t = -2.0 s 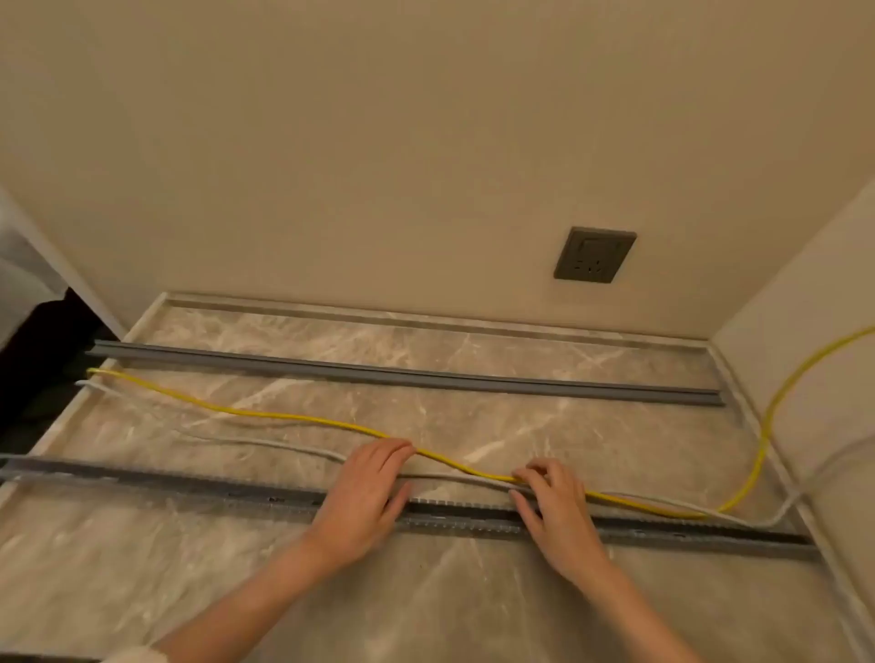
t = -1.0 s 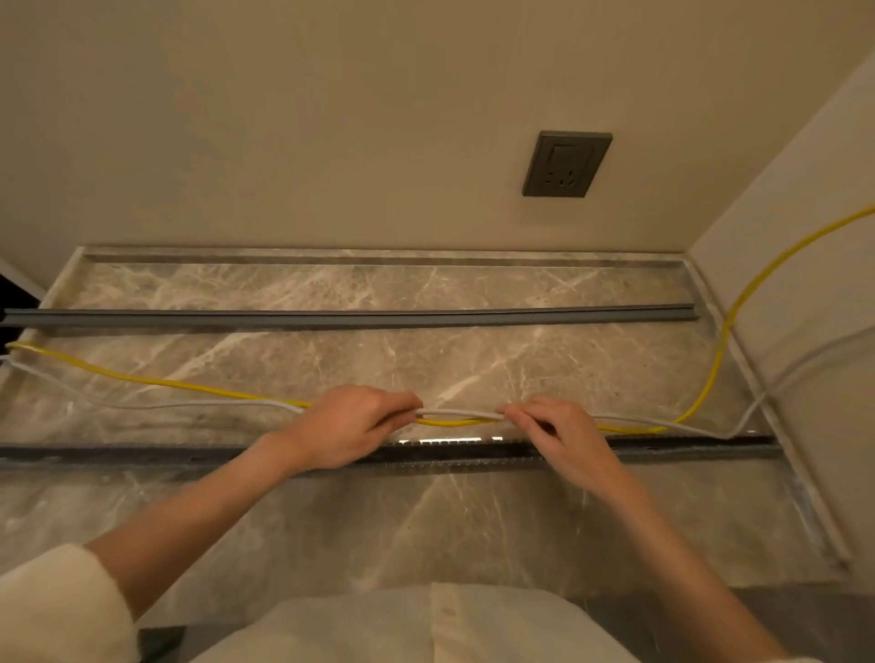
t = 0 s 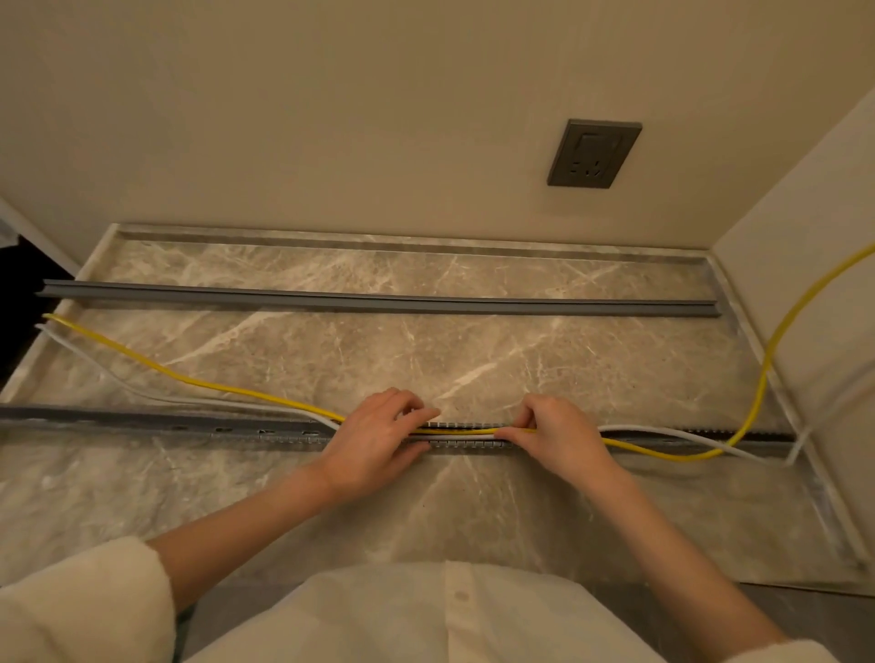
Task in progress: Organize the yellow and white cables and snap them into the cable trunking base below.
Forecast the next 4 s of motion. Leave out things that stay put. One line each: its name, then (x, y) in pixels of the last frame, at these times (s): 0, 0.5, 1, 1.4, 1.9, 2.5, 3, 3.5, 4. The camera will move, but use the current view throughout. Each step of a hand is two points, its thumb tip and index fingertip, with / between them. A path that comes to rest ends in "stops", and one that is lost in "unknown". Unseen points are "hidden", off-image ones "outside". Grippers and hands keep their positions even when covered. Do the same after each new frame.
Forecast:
yellow cable: (462, 432) (464, 402) (502, 393) (439, 391) (441, 392) (444, 393) (435, 393) stops
white cable: (462, 437) (464, 407) (495, 398) (432, 397) (434, 397) (444, 395) (453, 395) stops
gray slotted trunking base: (424, 440) (390, 400) (370, 395) (370, 395) (370, 395) (383, 396) (394, 396) stops
left hand: (425, 445)/(433, 416) (399, 415)/(405, 395) (484, 406)/(489, 380) (544, 398)/(541, 387) (538, 394)/(538, 387) (576, 409)/(585, 379) (571, 409)/(601, 389) (564, 409)/(601, 386) (569, 403)/(594, 382)
right hand: (495, 430)/(519, 430) (544, 414)/(582, 416) (581, 394)/(602, 395) (577, 392)/(597, 392) (583, 395)/(599, 391) (666, 400)/(654, 387) (653, 391)/(658, 404) (703, 411)/(706, 394) (696, 386)/(693, 393)

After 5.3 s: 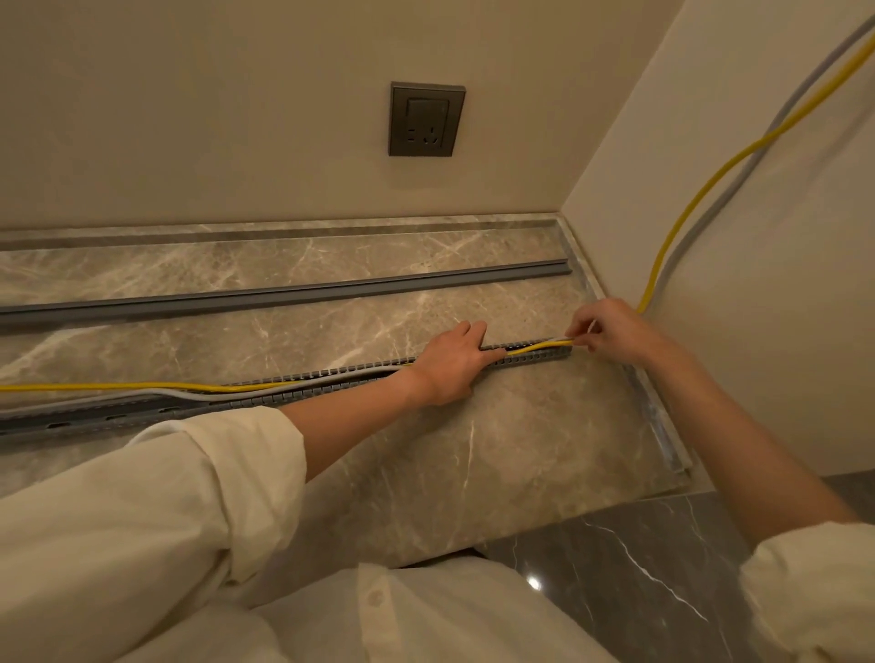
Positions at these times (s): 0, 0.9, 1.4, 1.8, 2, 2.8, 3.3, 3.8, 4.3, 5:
yellow cable: (287, 384) (290, 384) (287, 383) (240, 390) (280, 386) (263, 386) (248, 383) (241, 382) (228, 386) (194, 390)
white cable: (335, 376) (331, 381) (323, 380) (229, 399) (289, 389) (279, 391) (263, 389) (253, 383) (244, 384) (218, 388)
gray slotted trunking base: (253, 396) (246, 401) (239, 396) (229, 389) (229, 389) (229, 389) (229, 389) (207, 394) (169, 401) (65, 407)
left hand: (472, 369)/(503, 340) (472, 370)/(503, 343) (457, 370)/(477, 344) (354, 386)/(356, 353) (278, 405)/(278, 369) (51, 444)/(51, 393) (47, 432)/(48, 403) (48, 422)/(57, 384) (2, 431)/outside outside
right hand: (576, 344)/(570, 341) (578, 343)/(570, 337) (571, 320)/(561, 321) (473, 314)/(468, 311) (388, 332)/(376, 319) (134, 409)/(139, 377) (147, 395)/(145, 384) (137, 392)/(139, 380) (119, 398)/(142, 402) outside

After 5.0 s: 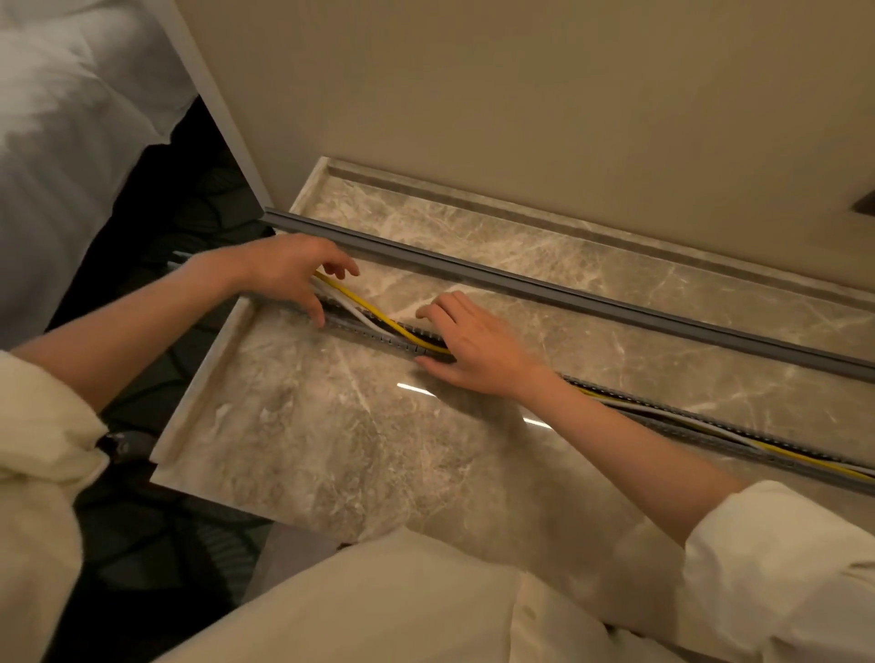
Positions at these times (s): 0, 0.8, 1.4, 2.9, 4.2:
yellow cable: (588, 394) (518, 364) (516, 361) (314, 275) (307, 266)
white cable: (615, 403) (539, 374) (546, 374) (300, 277) (291, 269)
gray slotted trunking base: (485, 364) (476, 356) (469, 347) (338, 304) (329, 298)
left hand: (325, 326)/(358, 273) (277, 300)/(284, 272) (292, 299)/(292, 274) (264, 231)/(233, 229) (220, 247)/(232, 241)
right hand: (416, 356)/(422, 314) (357, 329)/(346, 282) (337, 316)/(348, 288) (340, 312)/(349, 295) (324, 307)/(328, 272)

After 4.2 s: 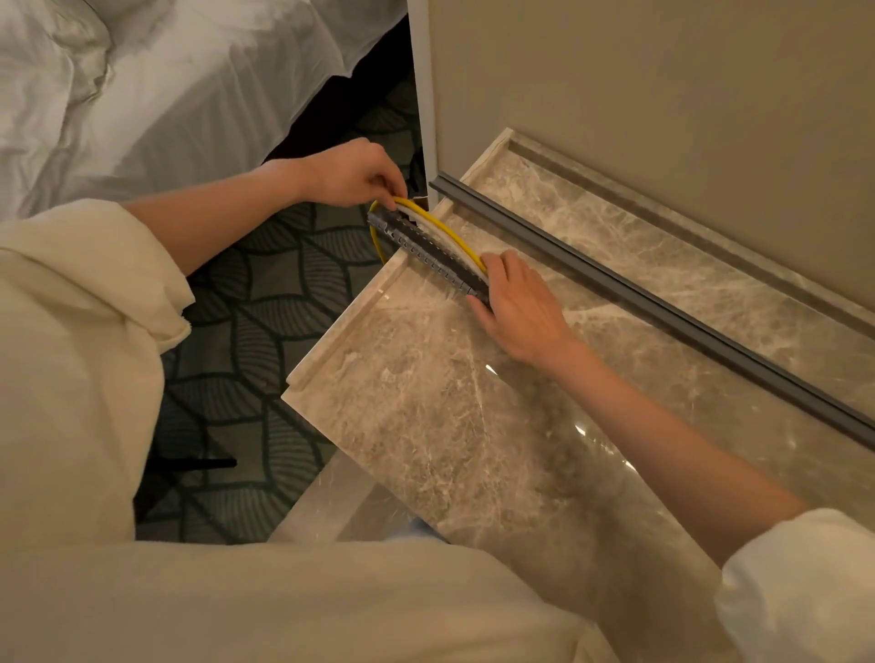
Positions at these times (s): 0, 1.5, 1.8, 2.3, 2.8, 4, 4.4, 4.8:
yellow cable: (465, 246) (524, 311) (529, 316) (529, 316) (527, 314) (573, 360) (567, 355) (559, 350)
white cable: (448, 245) hidden hidden hidden hidden (522, 320) stops
gray slotted trunking base: (479, 286) (419, 252) (419, 251) (570, 353) (571, 355) (579, 365) stops
left hand: (392, 206)/(402, 201) (381, 230)/(390, 229) (384, 226)/(392, 228) (385, 235)/(388, 228) (397, 209)/(401, 200) (408, 186)/(383, 213) (389, 205)/(378, 209) (389, 211)/(378, 214)
right hand: (470, 292)/(483, 257) (423, 222)/(437, 228) (425, 223)/(437, 227) (427, 225)/(438, 229) (425, 225)/(439, 230) (422, 231)/(435, 234) (421, 233)/(434, 234) (408, 243)/(431, 234)

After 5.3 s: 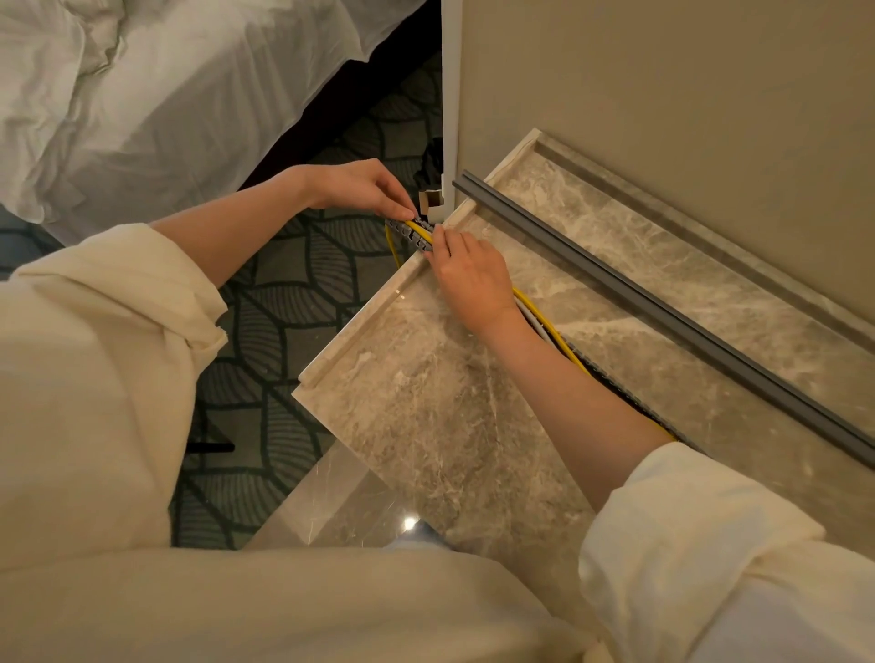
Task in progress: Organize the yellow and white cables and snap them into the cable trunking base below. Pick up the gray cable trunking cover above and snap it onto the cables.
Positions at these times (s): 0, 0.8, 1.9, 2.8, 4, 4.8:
yellow cable: (574, 358) (587, 382) (666, 451) (791, 508) (859, 563) (859, 563)
white cable: (539, 328) (494, 339) (749, 604) outside outside outside
gray slotted trunking base: (596, 375) (591, 374) (591, 374) (657, 410) (752, 495) (752, 495)
gray trunking cover: (652, 309) (652, 309) (652, 309) (652, 309) (635, 308) (627, 305)
left hand: (412, 218)/(419, 223) (423, 225)/(429, 226) (535, 323)/(546, 322) (641, 425)/(649, 397) outside/(873, 443) (845, 445)/(848, 439)
right hand: (435, 255)/(444, 227) (497, 266)/(496, 243) (646, 376)/(626, 387) (743, 498)/(753, 463) outside outside

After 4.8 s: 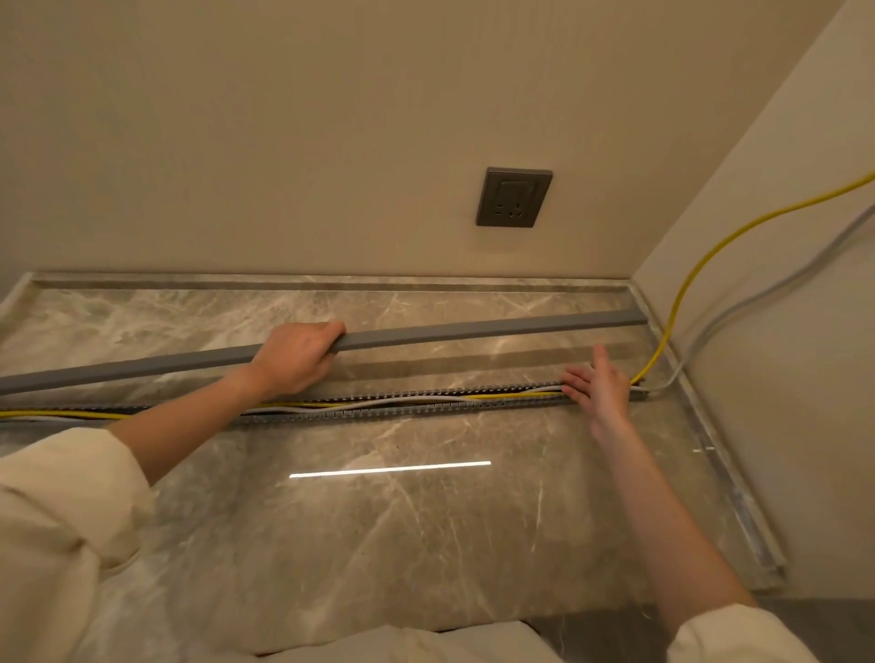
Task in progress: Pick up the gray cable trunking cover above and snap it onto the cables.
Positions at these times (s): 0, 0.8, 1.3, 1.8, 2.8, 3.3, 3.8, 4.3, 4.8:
yellow cable: (328, 405) (328, 405) (328, 405) (355, 403) (382, 400) (381, 400) (366, 405) (363, 405) (366, 392)
white cable: (349, 406) (349, 406) (349, 406) (457, 395) (452, 393) (436, 398) (412, 405) (421, 402) (418, 387)
gray slotted trunking base: (301, 413) (301, 413) (301, 413) (347, 414) (363, 412) (361, 412) (352, 418) (358, 419) (364, 403)
gray trunking cover: (301, 349) (290, 382) (291, 388) (280, 391) (290, 395) (291, 394) (283, 400) (290, 397) (296, 379)
left hand: (334, 345)/(333, 341) (472, 392)/(464, 372) (527, 385)/(508, 375) (524, 386)/(508, 375) (527, 392)/(512, 380) (528, 395)/(510, 380) (512, 402)/(500, 387) (571, 405)/(568, 385) (584, 382)/(580, 368)
right hand: (594, 344)/(582, 360) (591, 369)/(577, 381) (672, 378)/(652, 402) (643, 360)/(648, 372) (642, 367)/(648, 373) (641, 380)/(642, 377) (627, 391)/(629, 388) (632, 388)/(662, 386) (666, 356)/(643, 362)

